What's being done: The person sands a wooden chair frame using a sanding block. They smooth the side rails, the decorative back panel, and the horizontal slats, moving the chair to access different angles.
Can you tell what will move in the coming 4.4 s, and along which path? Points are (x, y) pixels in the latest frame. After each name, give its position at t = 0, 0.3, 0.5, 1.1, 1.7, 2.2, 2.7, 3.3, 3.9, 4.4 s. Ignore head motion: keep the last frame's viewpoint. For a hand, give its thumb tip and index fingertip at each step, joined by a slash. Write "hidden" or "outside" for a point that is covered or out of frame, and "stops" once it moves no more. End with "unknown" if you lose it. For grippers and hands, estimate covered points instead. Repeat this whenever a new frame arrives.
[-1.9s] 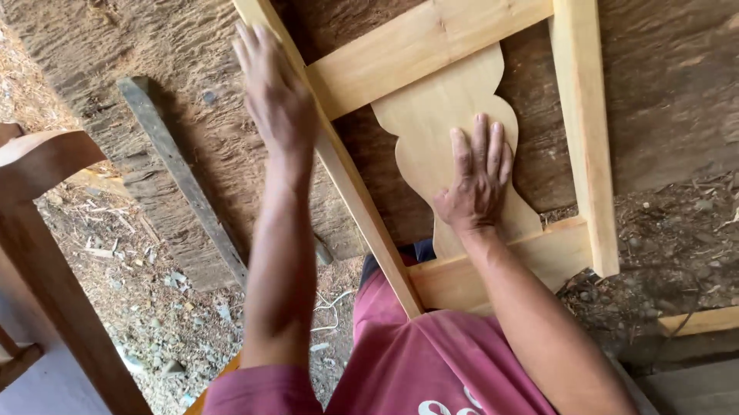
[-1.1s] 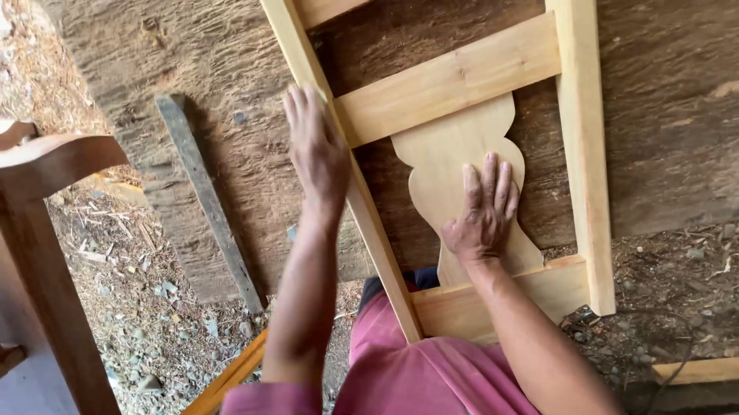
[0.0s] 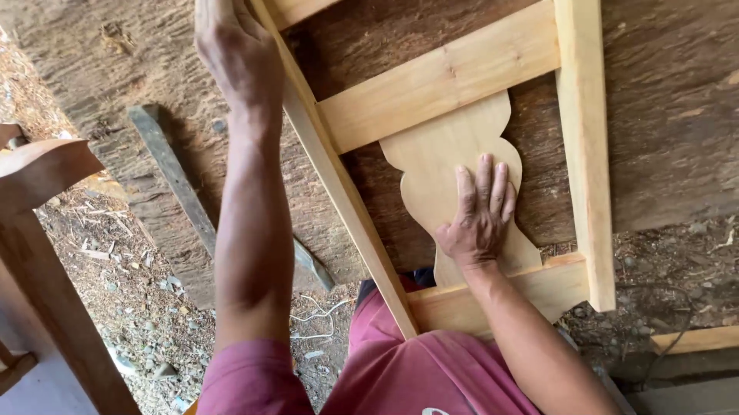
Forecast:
small piece of sandpaper: (210, 36) (178, 8) (258, 78) (274, 138) (261, 70) (251, 44) (240, 14) (291, 132) (300, 146) (307, 158)
left hand: outside outside (263, 80)/(230, 71) (286, 134)/(274, 126) (262, 67)/(261, 87) (219, 11)/(215, 44) (248, 2)/(247, 36) (286, 111)/(281, 143) (243, 15)/(232, 45) (310, 144)/(303, 171)
right hand: (455, 217)/(464, 172) (453, 222)/(464, 172) stops

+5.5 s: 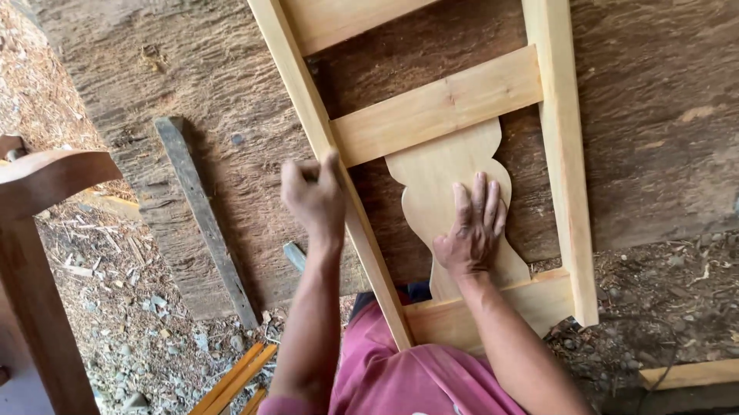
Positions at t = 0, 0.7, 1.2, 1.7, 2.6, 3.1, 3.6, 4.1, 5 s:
small piece of sandpaper: (323, 165) (350, 346) (299, 381) (105, 412) outside outside outside outside outside
light wooden chair back frame: (436, 106) (435, 112) (432, 110) (427, 104) (427, 104) (427, 104) (427, 104) (368, 122) outside
left hand: (334, 150)/(323, 172) (346, 322)/(346, 342) (294, 379)/(292, 376) outside/(98, 408) outside outside outside outside outside
right hand: (451, 228)/(460, 182) (447, 236)/(463, 195) (457, 265)/(465, 237) (191, 350)/(166, 337) outside outside outside outside outside

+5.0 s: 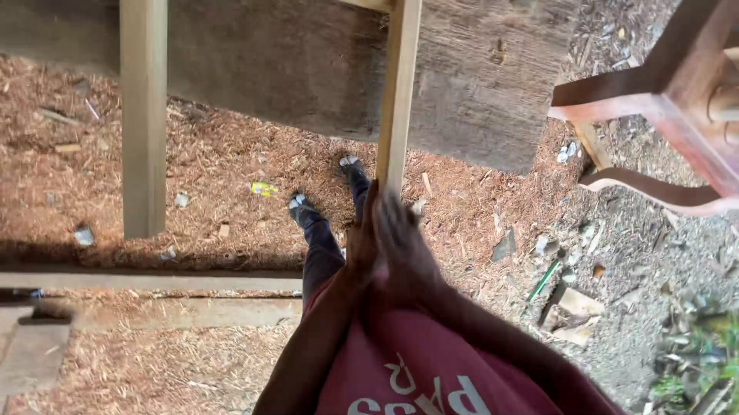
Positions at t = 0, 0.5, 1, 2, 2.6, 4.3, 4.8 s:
small piece of sandpaper: (432, 132) (422, 93) (400, 226) (397, 214) hidden hidden hidden
light wooden chair back frame: (398, 81) (394, 68) outside outside outside (378, 136) (392, 116)
left hand: (390, 220)/(381, 187) (391, 220)/(371, 179) (391, 204)/(386, 186) (397, 213)/(383, 190) (383, 221)/(373, 189) (381, 220)/(364, 185) (381, 218)/(373, 189)
right hand: (396, 250)/(377, 194) (387, 136)/(392, 59) (366, 269)/(369, 212) (363, 255)/(370, 201) (388, 180)/(405, 124) (402, 82)/(387, 23) (370, 244)/(354, 206)

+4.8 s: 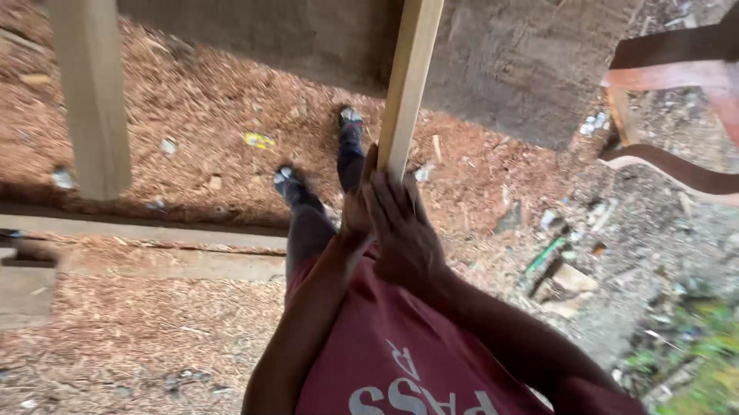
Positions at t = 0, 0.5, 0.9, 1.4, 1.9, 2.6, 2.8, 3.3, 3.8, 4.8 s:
small piece of sandpaper: hidden hidden (423, 77) (412, 186) (407, 200) (400, 218) (400, 219) (398, 221) (410, 176) (427, 219)
light wooden chair back frame: (412, 69) (418, 156) (452, 12) (447, 41) (439, 68) (426, 87) (426, 82) (412, 89) (394, 80) outside
left hand: (391, 195)/(384, 161) (406, 208)/(380, 155) (397, 210)/(372, 154) (402, 215)/(387, 162) (397, 209)/(388, 175) (384, 189)/(379, 149) (391, 196)/(394, 190) (383, 186)/(364, 146) (385, 186)/(381, 154) (420, 218)/(409, 183)
right hand: (377, 230)/(360, 185) (405, 128)/(367, 67) (400, 150)/(368, 68) (410, 246)/(367, 179) (385, 242)/(355, 167) (380, 274)/(359, 200) (381, 206)/(358, 151) (355, 262)/(362, 202) (355, 199)/(373, 149) (385, 207)/(433, 169)

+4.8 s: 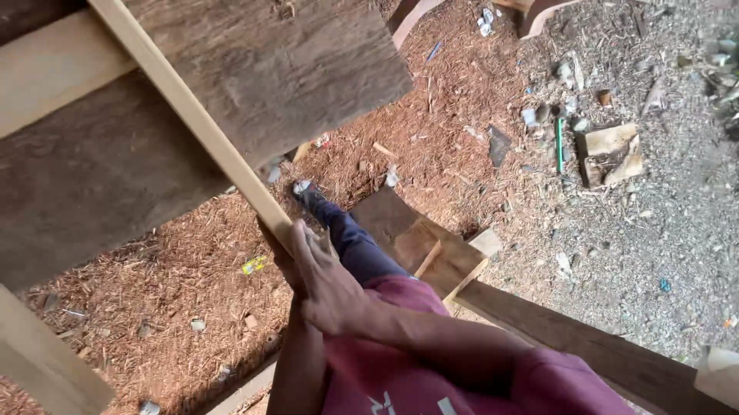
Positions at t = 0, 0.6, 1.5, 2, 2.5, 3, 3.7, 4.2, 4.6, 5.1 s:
small piece of sandpaper: (323, 242) (318, 247) outside (240, 164) (289, 104) (327, 57) outside outside outside hidden
light wooden chair back frame: (69, 63) (3, 109) (21, 118) outside outside outside outside (58, 223) (6, 209) (51, 264)
left hand: (343, 238)/(306, 223) (311, 232)/(264, 220) (297, 227)/(263, 219) (300, 241)/(300, 252) (262, 246)/(228, 224) (151, 27)/outside outside (137, 358)/(99, 357) (138, 360)/(77, 366) (137, 374)/(95, 364)
right hand: (279, 263)/(293, 205) (294, 309)/(298, 223) (124, 57)/outside (258, 179)/(208, 186) outside (362, 25)/(320, 46) outside outside outside outside

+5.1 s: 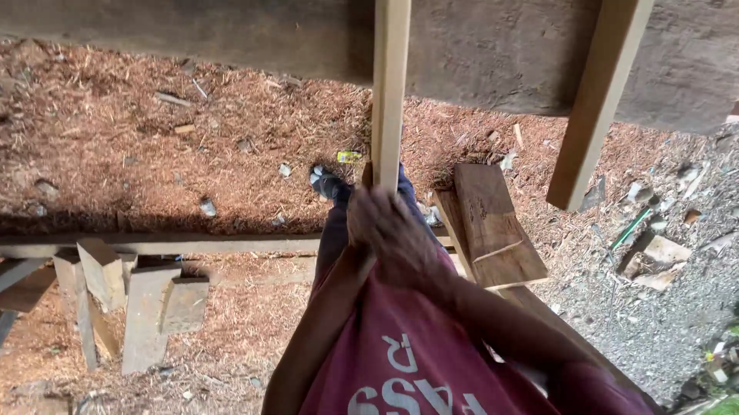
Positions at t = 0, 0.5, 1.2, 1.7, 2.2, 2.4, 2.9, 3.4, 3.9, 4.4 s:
small piece of sandpaper: hidden hidden (440, 177) (437, 210) (429, 214) (418, 242) (461, 276) (380, 221) (418, 205) (432, 262)
light wooden chair back frame: (390, 69) (391, 73) (393, 80) (397, 64) outside outside outside stops
left hand: (392, 202)/(370, 174) (388, 198)/(367, 167) (394, 193)/(376, 168) (395, 190)/(387, 175) (394, 196)/(385, 182) (399, 205)/(382, 192) (417, 262)/(376, 210) (384, 237)/(358, 225) (409, 217)/(407, 211) (413, 221)/(417, 226)
right hand: (366, 244)/(354, 198) (377, 240)/(367, 179) (458, 175)/(442, 158) (394, 275)/(403, 197) (411, 262)/(394, 202) (435, 290)/(409, 212) (543, 340)/(429, 244) (577, 285)/(462, 252) (523, 260)/(465, 231) (530, 295)/(454, 290)

